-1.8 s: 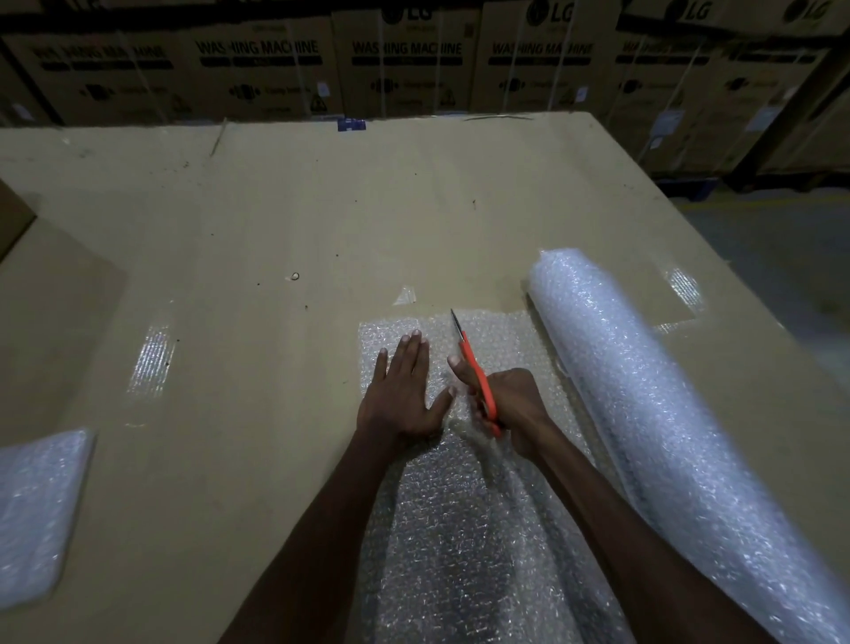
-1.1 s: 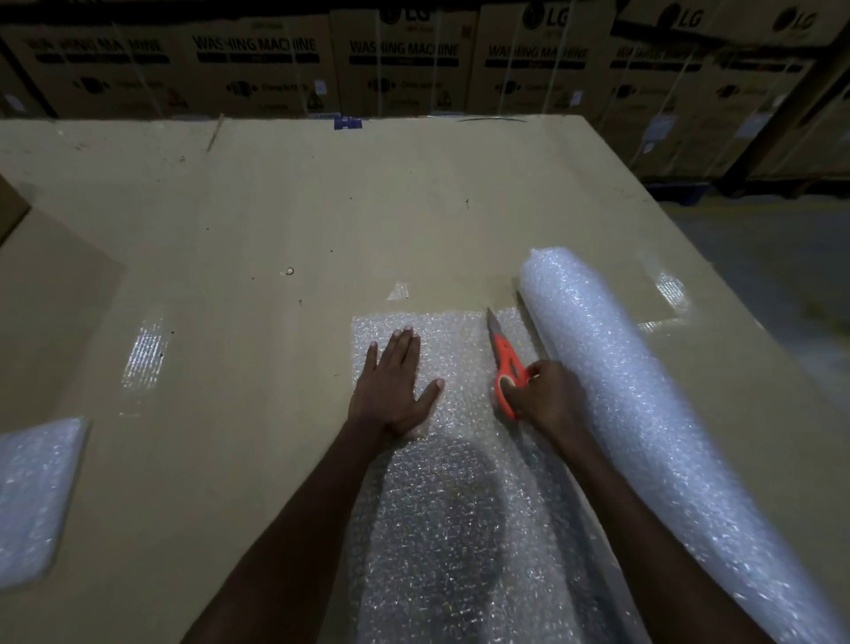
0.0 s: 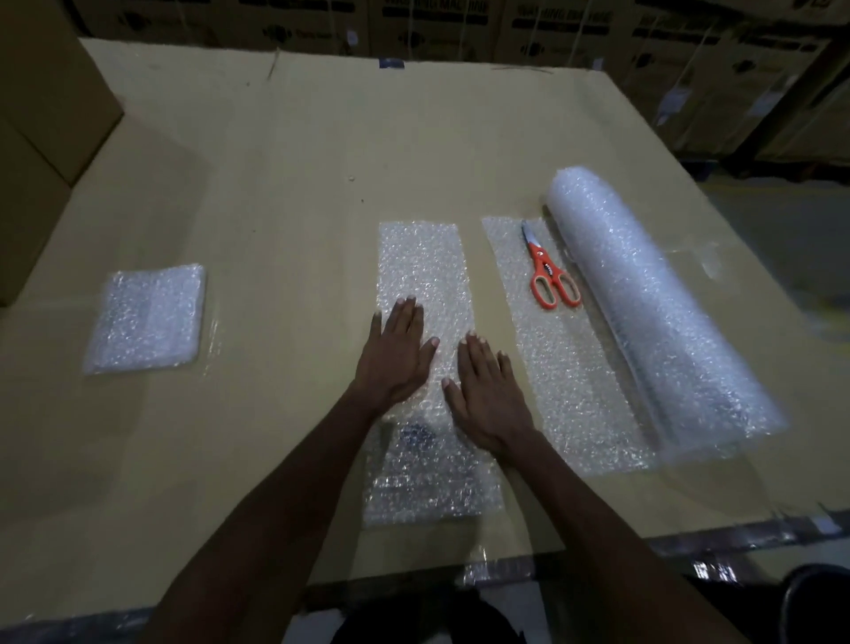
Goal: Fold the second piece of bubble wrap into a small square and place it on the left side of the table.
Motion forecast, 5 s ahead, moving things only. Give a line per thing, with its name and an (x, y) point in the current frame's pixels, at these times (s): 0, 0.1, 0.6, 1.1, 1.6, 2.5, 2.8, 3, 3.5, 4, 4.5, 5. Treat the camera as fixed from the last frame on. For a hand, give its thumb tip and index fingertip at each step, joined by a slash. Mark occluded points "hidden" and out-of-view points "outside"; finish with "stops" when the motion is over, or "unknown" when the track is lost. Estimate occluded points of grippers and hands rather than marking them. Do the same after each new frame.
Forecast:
cut piece of bubble wrap: (429, 365) (428, 364) (422, 395) (436, 441) (443, 426) (417, 316) (413, 317) (414, 316) (417, 314) (417, 323) (405, 315) (398, 303)
left hand: (432, 339)/(416, 307) (424, 361)/(409, 327) (419, 465)/(410, 417) (412, 570)/(417, 545) (407, 442)/(399, 420) (404, 330)/(383, 310) (402, 331)/(386, 305) (402, 330)/(386, 298) (408, 335)/(387, 300) (394, 382)/(398, 378) (367, 317)/(339, 282) (388, 324)/(378, 303)
right hand: (448, 380)/(464, 341) (447, 379)/(464, 339) (449, 495)/(449, 466) (478, 557)/(476, 537) (502, 419)/(501, 410) (435, 248)/(449, 236) (399, 292)/(404, 265) (407, 288)/(419, 257) (431, 345)/(435, 306) (468, 367)/(453, 350) (433, 291)/(433, 275) (416, 269)/(425, 251)

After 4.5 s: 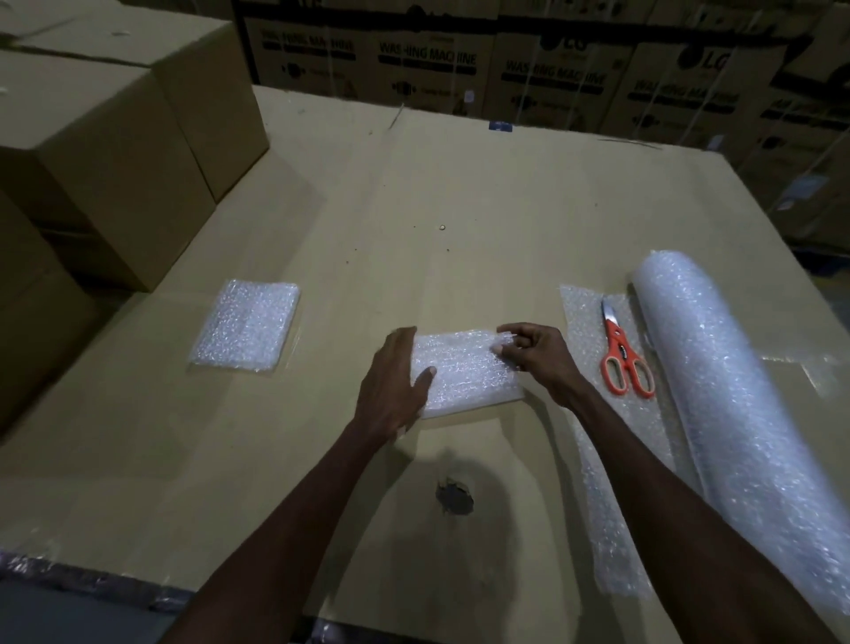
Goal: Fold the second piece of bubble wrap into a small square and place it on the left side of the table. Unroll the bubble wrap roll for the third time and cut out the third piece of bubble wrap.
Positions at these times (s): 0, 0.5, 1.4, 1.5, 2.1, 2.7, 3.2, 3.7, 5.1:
cut piece of bubble wrap: (464, 372) (460, 361) (466, 355) (464, 362) (445, 328) (280, 309) (256, 326) (259, 316) (259, 316)
left hand: (428, 366)/(409, 327) (446, 375)/(440, 352) (445, 352)/(432, 342) (445, 358)/(426, 354) (422, 340)/(418, 326) (256, 304)/(237, 307) (227, 313)/(213, 297) (309, 327)/(304, 297) (595, 432)/(569, 378)
right hand: (496, 353)/(499, 337) (483, 326)/(495, 310) (473, 359)/(505, 362) (468, 359)/(503, 360) (455, 324)/(453, 312) (292, 310)/(305, 309) (268, 313)/(291, 316) (330, 330)/(355, 311) (641, 390)/(649, 382)

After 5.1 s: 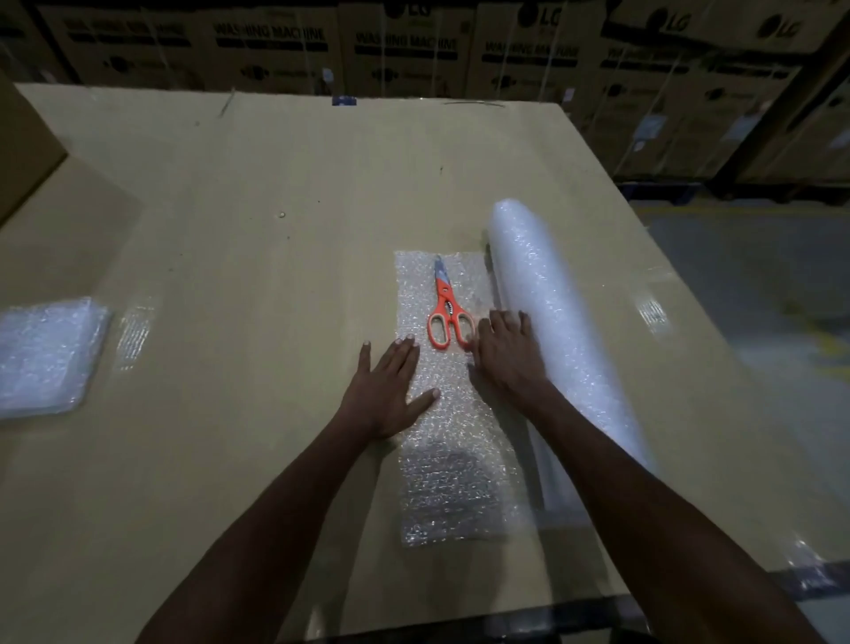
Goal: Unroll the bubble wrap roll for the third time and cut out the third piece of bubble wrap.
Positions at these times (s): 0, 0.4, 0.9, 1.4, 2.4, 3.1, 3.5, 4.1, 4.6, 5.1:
orange-handled scissors: (446, 305) (446, 305) (446, 305) (446, 305) (428, 317) (508, 443) (541, 578) outside outside outside
bubble wrap roll: (558, 332) (570, 339) (589, 341) (598, 338) (611, 350) stops
left hand: (436, 390)/(414, 343) (442, 371)/(415, 329) (437, 389)/(403, 335) (436, 385)/(400, 332) (421, 384)/(389, 330) (443, 438)/(419, 384) (478, 553)/(454, 465) (470, 535)/(460, 520) (464, 479)/(443, 439) (460, 478)/(433, 425)
right hand: (474, 340)/(488, 330) (542, 360)/(549, 305) (580, 350)/(614, 293) (537, 350)/(576, 285) (430, 330)/(436, 337) (489, 432)/(491, 457) (523, 579)/(519, 601) outside outside outside

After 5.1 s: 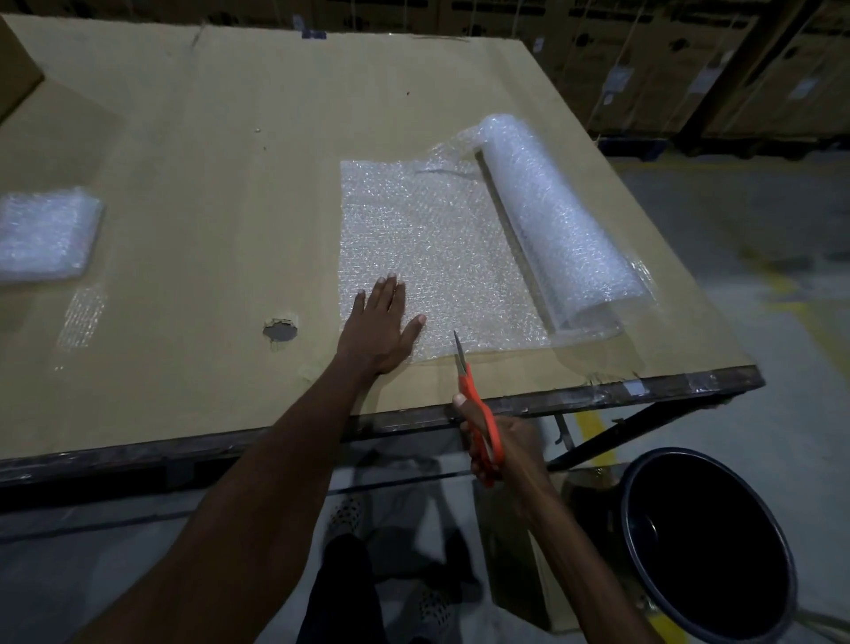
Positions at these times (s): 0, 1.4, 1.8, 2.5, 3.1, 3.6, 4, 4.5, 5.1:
orange-handled scissors: (474, 402) (475, 396) (470, 387) (459, 364) (452, 350) (452, 343) (450, 338) (447, 327) (448, 348)
left hand: (419, 317)/(398, 283) (417, 322)/(395, 287) (415, 324)/(393, 288) (412, 328)/(390, 293) (411, 328)/(388, 295) (407, 287)/(385, 261) (402, 290)/(380, 258) stops
right hand: (456, 399)/(459, 432) (450, 389)/(459, 420) (447, 381)/(456, 413) (434, 358)/(446, 388) (427, 345)/(442, 373) (427, 336)/(437, 367) (426, 333)/(439, 364) (422, 317)/(432, 354) (422, 349)/(437, 377)

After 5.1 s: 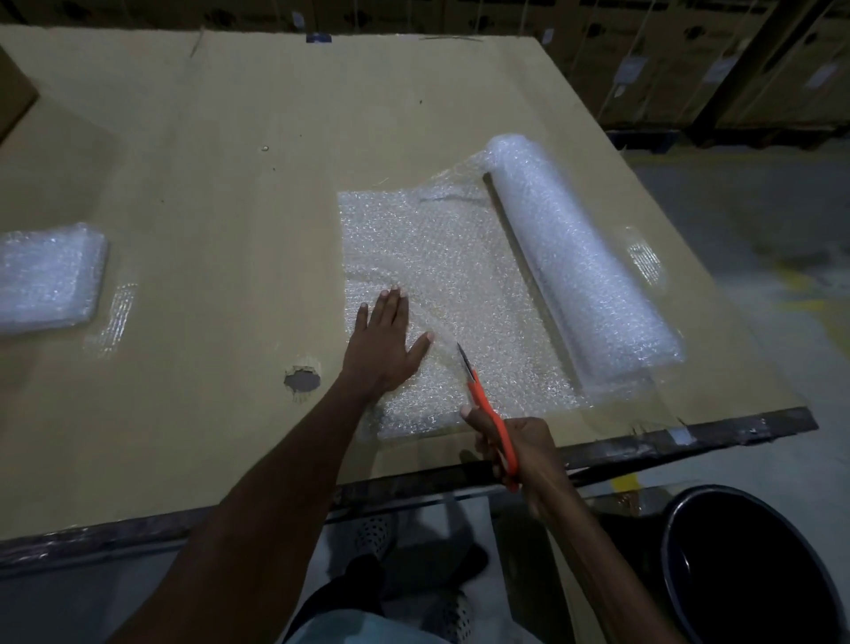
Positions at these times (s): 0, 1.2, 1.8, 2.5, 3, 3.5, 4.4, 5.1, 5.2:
orange-handled scissors: (486, 408) (479, 409) (482, 428) (481, 411) (478, 403) (472, 394) (467, 365) (461, 348) (462, 347)
left hand: (427, 333)/(399, 295) (422, 342)/(396, 302) (421, 344)/(394, 305) (419, 348)/(393, 308) (418, 347)/(391, 307) (418, 319)/(383, 288) (425, 321)/(392, 281) stops
right hand: (459, 410)/(474, 437) (452, 403)/(464, 434) (455, 425)/(465, 454) (456, 408)/(466, 437) (452, 397)/(467, 431) (446, 390)/(465, 426) (444, 366)/(460, 396) (438, 347)/(455, 381) (439, 345)/(453, 376)

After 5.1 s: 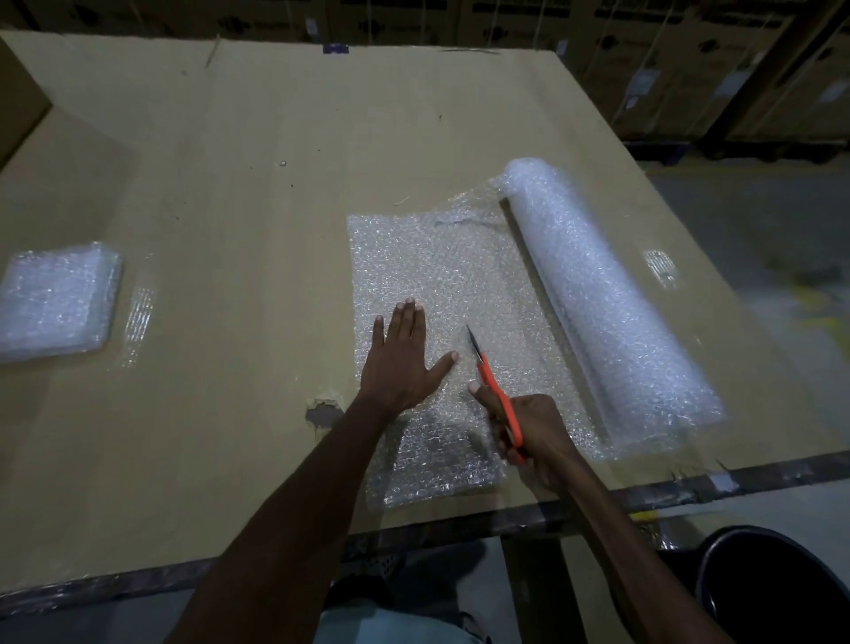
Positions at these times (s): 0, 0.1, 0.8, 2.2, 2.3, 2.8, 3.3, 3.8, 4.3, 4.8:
orange-handled scissors: (495, 388) (496, 386) (485, 363) (484, 347) (487, 350) (486, 358) (484, 366) (486, 376) (482, 366) (478, 358)
left hand: (453, 353)/(416, 308) (454, 353)/(417, 308) (441, 314)/(415, 275) (442, 321)/(414, 274) (443, 321)/(414, 274) (440, 326)/(411, 277) (439, 328)/(409, 281) (437, 332)/(405, 281) stops
right hand: (471, 386)/(487, 422) (472, 384)/(486, 416) (463, 360)/(478, 396) (461, 342)/(478, 375) (465, 348)/(478, 382) (464, 356)/(478, 391) (461, 367)/(476, 403) (464, 377)/(475, 405) (459, 364)/(478, 397) (455, 358)/(477, 392)

